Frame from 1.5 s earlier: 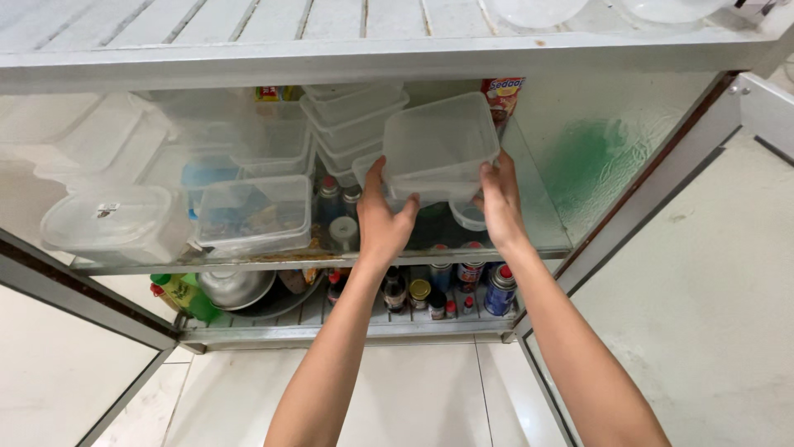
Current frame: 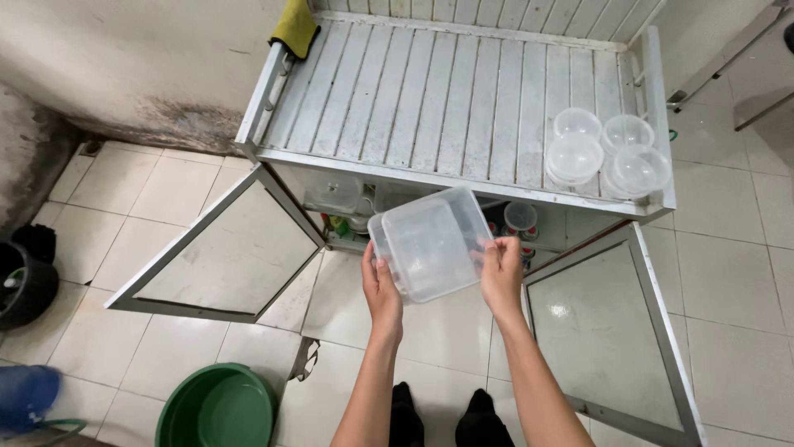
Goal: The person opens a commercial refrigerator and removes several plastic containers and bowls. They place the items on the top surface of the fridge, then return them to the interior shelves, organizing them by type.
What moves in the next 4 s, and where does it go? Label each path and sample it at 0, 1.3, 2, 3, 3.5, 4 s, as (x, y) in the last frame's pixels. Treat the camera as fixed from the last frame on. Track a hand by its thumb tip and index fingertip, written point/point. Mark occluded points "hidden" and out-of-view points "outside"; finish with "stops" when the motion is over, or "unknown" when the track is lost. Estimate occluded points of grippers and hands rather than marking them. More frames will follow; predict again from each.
clear square plastic container: (422, 248) (398, 113) (393, 96) (363, 54) (353, 46) (341, 16)
clear square plastic container: (439, 240) (523, 76) (474, 67) (430, 55) (418, 46) (404, 20)
left hand: (380, 259)/(373, 242) (385, 109)/(369, 111) (359, 64)/(355, 67) (364, 59)/(375, 50) (365, 50)/(365, 31) (395, 31)/(395, 8)
right hand: (491, 243)/(491, 245) (559, 89)/(564, 94) (503, 63)/(506, 66) (429, 69)/(452, 38) (419, 63)/(442, 28) (438, 31)/(446, 14)

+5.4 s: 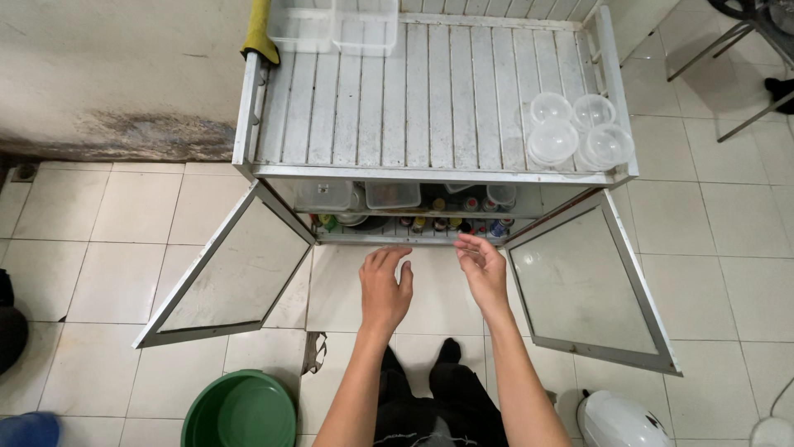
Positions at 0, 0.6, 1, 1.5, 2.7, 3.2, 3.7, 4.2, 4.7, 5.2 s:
small round clear plastic bowl: (501, 195) (501, 195) (501, 195) (501, 195) (480, 227) (483, 233) (505, 239) (533, 192) (560, 154) (560, 151)
left hand: (407, 265)/(409, 251) (485, 270)/(482, 250) (481, 257)/(474, 235) (477, 250)/(473, 233) (484, 247)/(476, 225) (482, 261)/(476, 245) (498, 275)/(491, 257) (533, 230)/(525, 215) (558, 145)/(551, 131) (548, 134)/(558, 125)
right hand: (460, 254)/(459, 237) (519, 260)/(516, 242) (494, 252)/(499, 228) (482, 244)/(490, 228) (484, 244)/(487, 239) (483, 259)/(495, 240) (504, 271)/(522, 248) (541, 229)/(558, 204) (557, 189)/(576, 163) (554, 183)/(570, 160)

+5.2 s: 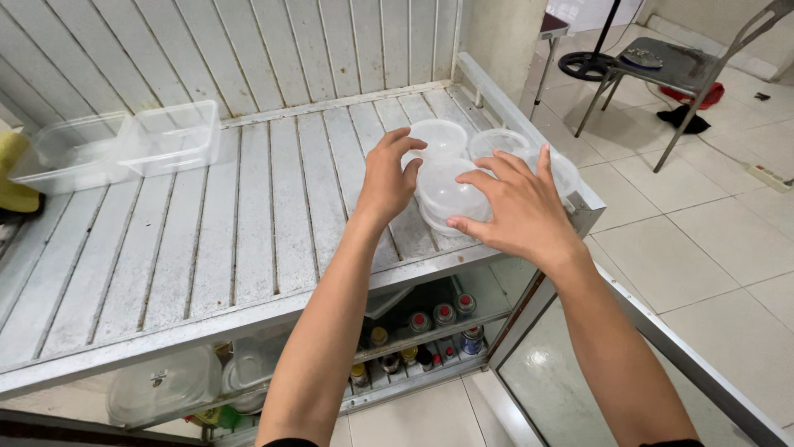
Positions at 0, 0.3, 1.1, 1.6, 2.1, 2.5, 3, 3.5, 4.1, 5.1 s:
clear rectangular lidded container: (254, 360) (254, 360) (254, 360) (254, 360) (272, 356) (274, 385) (233, 443) (119, 400) (223, 182) (280, 125)
left hand: (418, 163)/(423, 145) (388, 169)/(404, 139) (288, 418)/(278, 403) (258, 439)/(236, 418) (249, 398)/(215, 381) (232, 429)/(221, 418) outside outside (171, 223)/(132, 205) (246, 171)/(229, 133)
right hand: (451, 227)/(460, 184) (442, 230)/(456, 170) (319, 390)/(315, 373) (296, 395)/(302, 354) (319, 347)/(326, 336) (321, 364)/(327, 360) (286, 421)/(295, 393) (170, 436)/(192, 354) (239, 179)/(256, 151) (292, 130)/(326, 116)

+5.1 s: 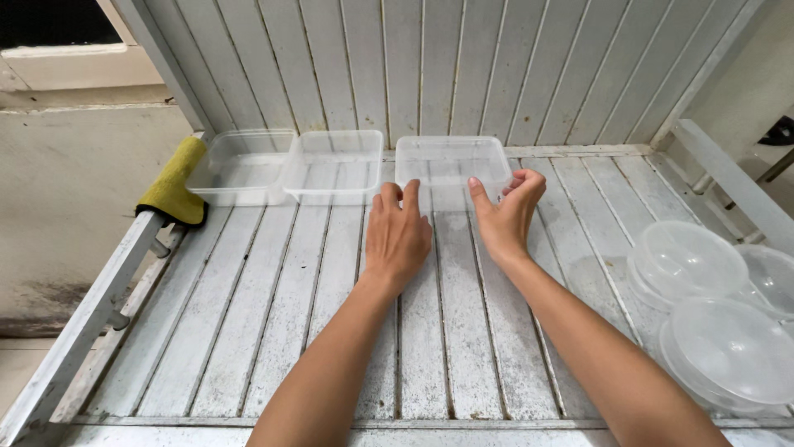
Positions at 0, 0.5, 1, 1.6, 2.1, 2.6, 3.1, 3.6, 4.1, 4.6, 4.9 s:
clear rectangular lidded container: (453, 170) (438, 156) (417, 156) stops
clear rectangular lidded container: (509, 409) (509, 409) (509, 409) (509, 409) (509, 409) (509, 409) (516, 405) (514, 404) outside outside outside
left hand: (419, 221)/(414, 178) (421, 228)/(420, 178) (426, 224)/(426, 186) (408, 346)/(401, 315) outside outside outside/(490, 428) outside/(481, 419) outside outside outside
right hand: (473, 182)/(515, 172) (466, 191)/(492, 159) (451, 188)/(467, 150) (426, 337)/(405, 313) outside outside (545, 419)/(561, 391) (544, 407)/(544, 398) outside/(538, 431) outside outside

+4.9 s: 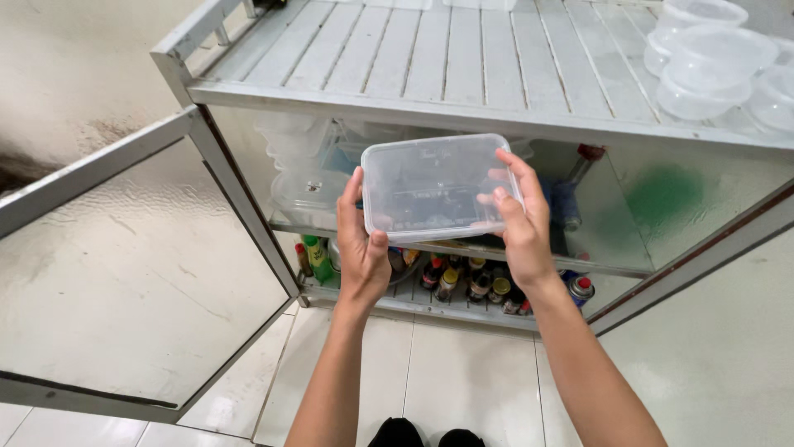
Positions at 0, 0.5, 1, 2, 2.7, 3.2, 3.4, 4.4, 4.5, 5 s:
clear rectangular lidded container: (438, 187) (453, 15) outside outside outside outside hidden hidden hidden hidden
left hand: (380, 229)/(356, 171) (421, 42)/outside outside outside outside (461, 30)/(461, 4) (451, 106)/(452, 87) (393, 256)/(392, 248) (407, 241)/(405, 230) (474, 200)/(471, 178)
right hand: (499, 192)/(498, 151) (509, 13)/outside outside outside outside (490, 28)/(488, 6) (484, 104)/(481, 88) (412, 241)/(411, 221) (426, 227)/(425, 206) (503, 182)/(514, 161)

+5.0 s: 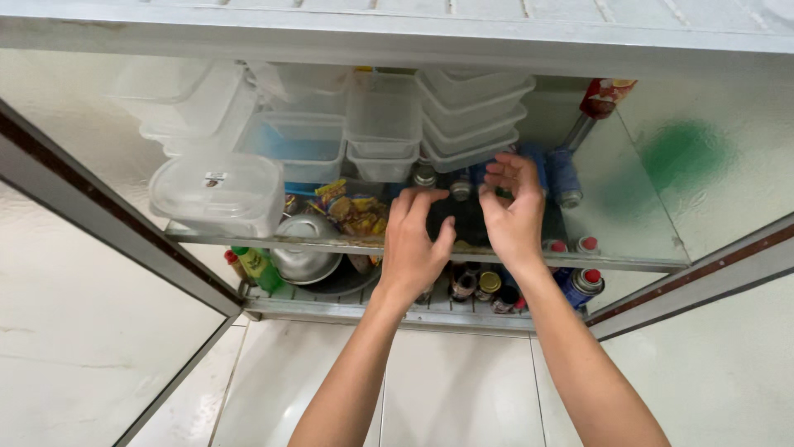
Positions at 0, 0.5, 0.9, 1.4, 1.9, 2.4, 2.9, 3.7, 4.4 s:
clear rectangular plastic container: (475, 97) (475, 97) (475, 97) (468, 136) (480, 151) (435, 214) (447, 215) stops
clear rectangular plastic container: (474, 78) (474, 78) (485, 98) (489, 121) (499, 127) (512, 199) (533, 227) (539, 226) (527, 225)
left hand: (450, 220)/(443, 192) (472, 146)/(471, 107) (458, 135)/(461, 106) (455, 123)/(452, 115) (459, 179)/(461, 170) (418, 247)/(418, 239) (453, 267)/(442, 260) (532, 276)/(535, 264) (456, 233)/(439, 203)
right hand: (485, 189)/(498, 161) (501, 145)/(520, 104) (497, 119)/(548, 73) (513, 119)/(536, 91) (563, 124)/(562, 128) (579, 198)/(568, 195) (573, 195)/(570, 200) (560, 265)/(560, 250) (533, 237)/(578, 208)

